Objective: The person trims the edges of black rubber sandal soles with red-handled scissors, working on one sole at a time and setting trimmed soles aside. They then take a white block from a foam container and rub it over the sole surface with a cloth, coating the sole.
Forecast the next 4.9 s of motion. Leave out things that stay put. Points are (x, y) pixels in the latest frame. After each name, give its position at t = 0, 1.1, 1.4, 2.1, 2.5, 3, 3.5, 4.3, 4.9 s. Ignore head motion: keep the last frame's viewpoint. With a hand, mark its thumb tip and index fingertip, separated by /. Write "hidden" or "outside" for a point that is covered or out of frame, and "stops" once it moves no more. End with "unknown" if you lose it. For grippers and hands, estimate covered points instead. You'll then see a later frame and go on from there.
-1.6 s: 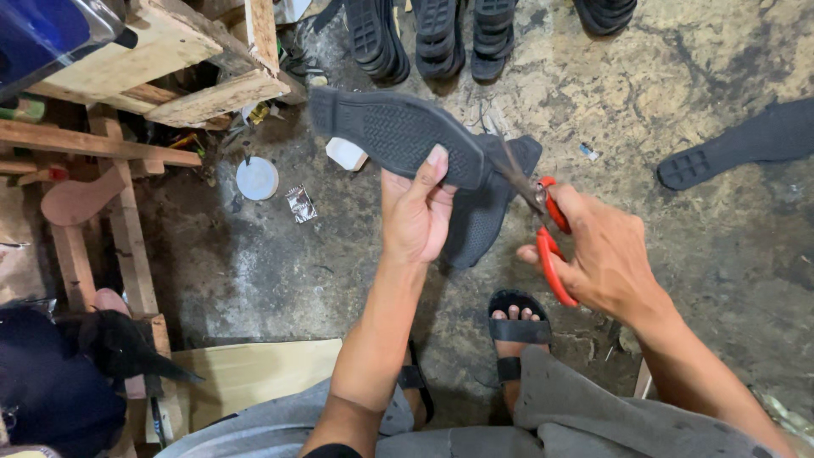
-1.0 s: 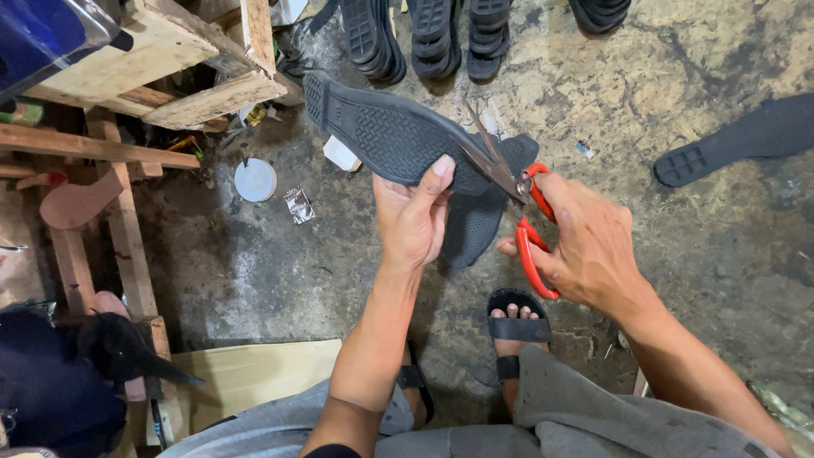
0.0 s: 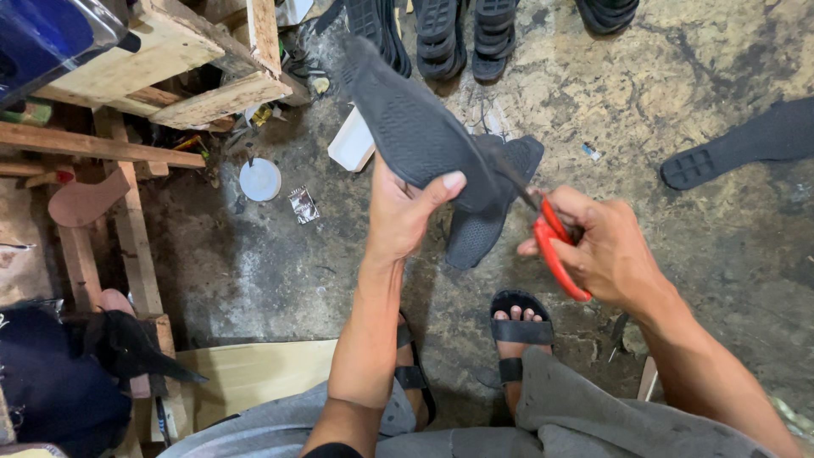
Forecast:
red-handled scissors: (541, 214) (530, 218) (532, 224) (551, 217) (535, 216) (530, 204) (521, 194) (538, 204) (534, 216)
black rubber sole: (413, 131) (405, 115) (407, 115) (429, 131) (430, 138) (462, 176) (470, 178) (447, 172) (438, 185)
left hand: (455, 179)/(430, 130) (456, 179)/(414, 119) (450, 181)/(414, 122) (449, 176)/(414, 115) (443, 168)/(415, 116) (444, 166)/(428, 126) (463, 178)/(452, 138) (438, 179)/(441, 133) (429, 197)/(451, 153)
right hand: (531, 231)/(549, 230) (509, 266)/(547, 220) (517, 271)/(560, 243) (526, 235)/(563, 229) (519, 252)/(554, 240) (507, 253)/(546, 204) (489, 247)/(539, 182) (520, 256)/(566, 213) (526, 273)/(585, 231)

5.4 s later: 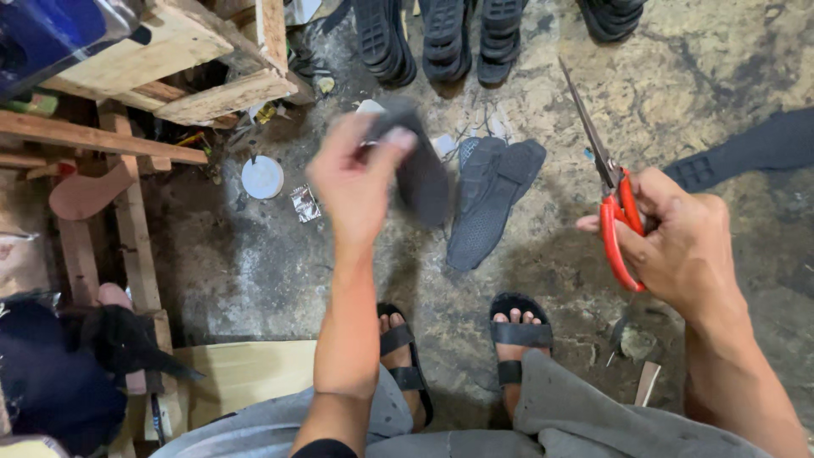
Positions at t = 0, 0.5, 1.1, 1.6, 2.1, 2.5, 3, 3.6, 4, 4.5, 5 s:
red-handled scissors: (609, 184) (552, 207) (530, 198) (530, 202) (523, 209) (550, 213) (587, 168) (550, 193) (546, 191) (553, 197) (557, 197)
black rubber sole: (415, 165) (424, 128) (407, 117) (394, 114) (390, 109) (385, 108) (504, 193) (474, 194) (462, 198) (436, 212) (433, 219)
left hand: (404, 134)/(387, 112) (453, 162)/(423, 108) (455, 169)/(427, 115) (442, 167)/(409, 106) (443, 173)/(407, 106) (432, 173)/(402, 112) (480, 192)/(512, 184) (479, 166)/(442, 114) (470, 170)/(439, 115) (457, 182)/(444, 124) (453, 196)/(449, 136)
right hand: (604, 214)/(629, 216) (523, 246)/(563, 203) (498, 249)/(547, 198) (506, 251)/(547, 196) (496, 263)/(552, 222) (530, 250)/(573, 228) (537, 212)/(550, 198) (531, 232)/(577, 192) (532, 232)/(580, 202) (541, 238)/(596, 213) (557, 237)/(605, 208)

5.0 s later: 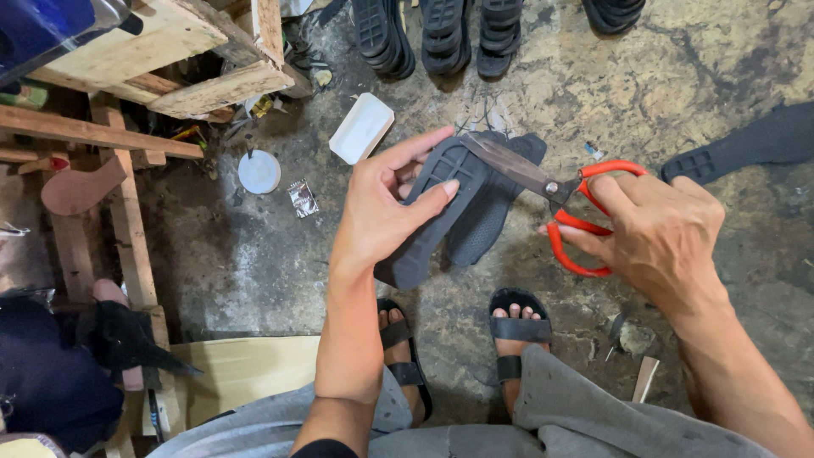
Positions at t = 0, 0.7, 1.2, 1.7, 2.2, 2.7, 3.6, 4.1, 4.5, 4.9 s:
red-handled scissors: (557, 192) (558, 192) (596, 170) (664, 154) (705, 149) (763, 165) (534, 225) (530, 216) (550, 205) (541, 212)
black rubber sole: (432, 214) (434, 211) (386, 84) (462, 150) (508, 184) stops
black rubber sole: (750, 142) (750, 142) (750, 142) (750, 142) (774, 139) (717, 126) (401, 122) (413, 137) (432, 143) (433, 152)
left hand: (452, 191)/(448, 130) (452, 196)/(450, 136) (439, 154)/(402, 90) (469, 201)/(469, 161) (452, 175)/(450, 151) (546, 203)/(563, 186) (431, 146)/(411, 112) (453, 163)/(438, 133) (464, 168)/(452, 139) (412, 141)/(399, 104)
right hand: (557, 232)/(605, 203) (559, 230)/(605, 204) (572, 201)/(616, 188) (630, 175)/(650, 183) (657, 177)/(711, 179) (727, 214)/(702, 189) (527, 267)/(555, 230) (526, 244)/(550, 223) (533, 239)/(537, 226) (521, 246)/(542, 226)

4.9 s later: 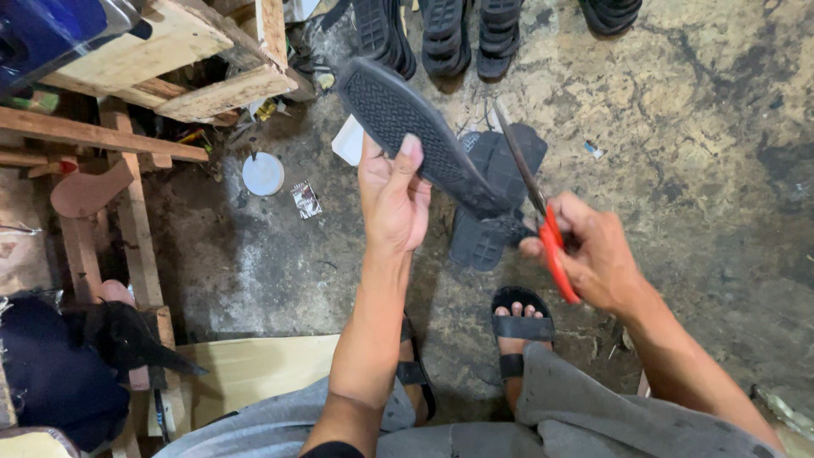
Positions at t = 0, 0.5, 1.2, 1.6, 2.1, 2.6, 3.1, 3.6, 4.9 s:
red-handled scissors: (542, 210) (532, 188) (532, 187) (536, 185) (546, 187) (555, 181) (555, 197) (563, 200) (527, 192)
black rubber sole: (432, 146) (454, 154) (466, 160) (463, 157) (462, 159) (460, 172) (453, 183) (452, 183) (416, 140)
left hand: (413, 141)/(400, 105) (458, 164)/(441, 120) (458, 163)/(445, 119) (458, 163)/(450, 124) (455, 163)/(458, 133) (454, 172)/(457, 154) (444, 184)/(448, 161) (445, 187)/(451, 163) (447, 161)/(436, 132)
right hand: (523, 244)/(543, 224) (505, 244)/(547, 183) (509, 234)/(552, 183) (521, 234)/(557, 192) (525, 236)/(572, 202) (539, 243)/(579, 177) (552, 251)/(605, 211) (560, 252)/(607, 210) (495, 250)/(541, 173)

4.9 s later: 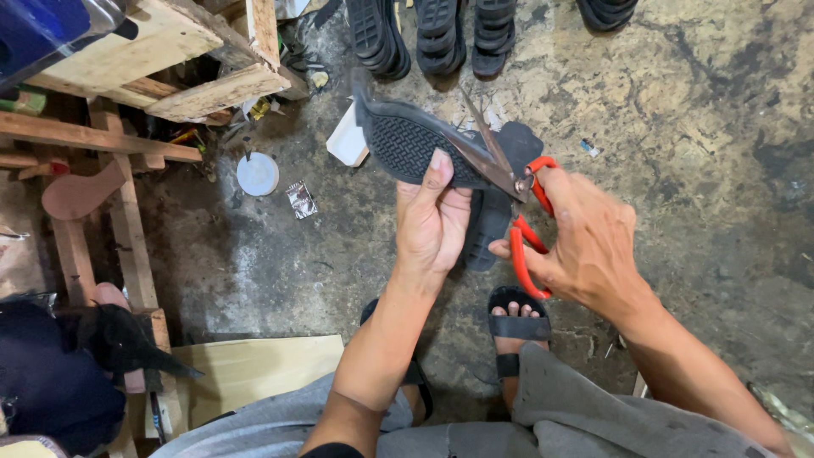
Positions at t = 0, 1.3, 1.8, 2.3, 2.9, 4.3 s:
red-handled scissors: (523, 192) (527, 202) (523, 210) (525, 210) (529, 212) (535, 206)
black rubber sole: (410, 142) (405, 115) (404, 112) (411, 111) (415, 112) (475, 177)
left hand: (442, 161)/(431, 132) (452, 171)/(427, 124) (435, 159)/(410, 114) (446, 169)/(418, 110) (448, 172)/(423, 112) (463, 170)/(435, 106)
right hand: (491, 251)/(537, 173) (506, 259)/(551, 211) (504, 262)/(543, 219) (509, 260)/(552, 222) (517, 257)/(557, 235) (530, 235)/(564, 228)

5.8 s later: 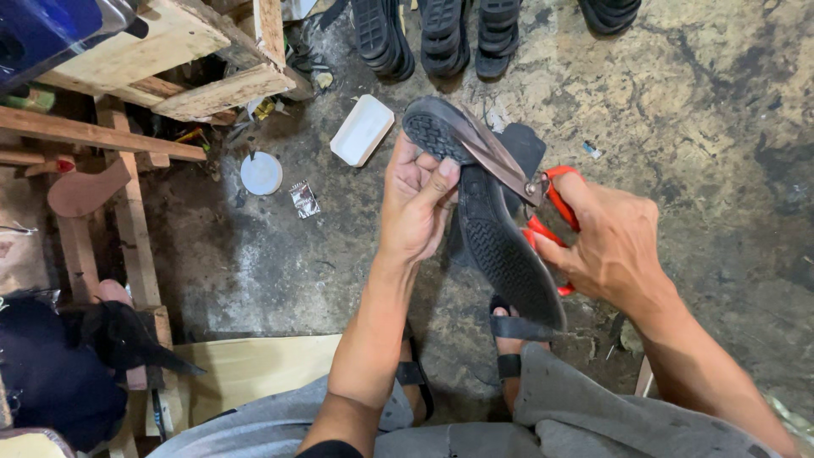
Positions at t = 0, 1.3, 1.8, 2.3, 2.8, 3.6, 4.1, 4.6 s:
red-handled scissors: (534, 193) (528, 186) (539, 207) (542, 208) (557, 201) (579, 186) (558, 195) (526, 188)
black rubber sole: (481, 204) (476, 180) (447, 170) (450, 174) (447, 172) (437, 171) (375, 112) (412, 144)
left hand: (456, 164)/(437, 116) (453, 169)/(454, 138) (430, 170)/(443, 128) (432, 182)/(453, 137) (427, 170)/(428, 145) (427, 180)/(424, 152) (410, 153)/(401, 109) (455, 167)/(453, 144)
right hand: (533, 235)/(555, 194) (499, 246)/(549, 178) (528, 265)/(593, 231) (536, 267)/(594, 223) (534, 255)/(584, 213) (560, 233)/(616, 212) (537, 231)/(566, 193) (493, 247)/(543, 171)

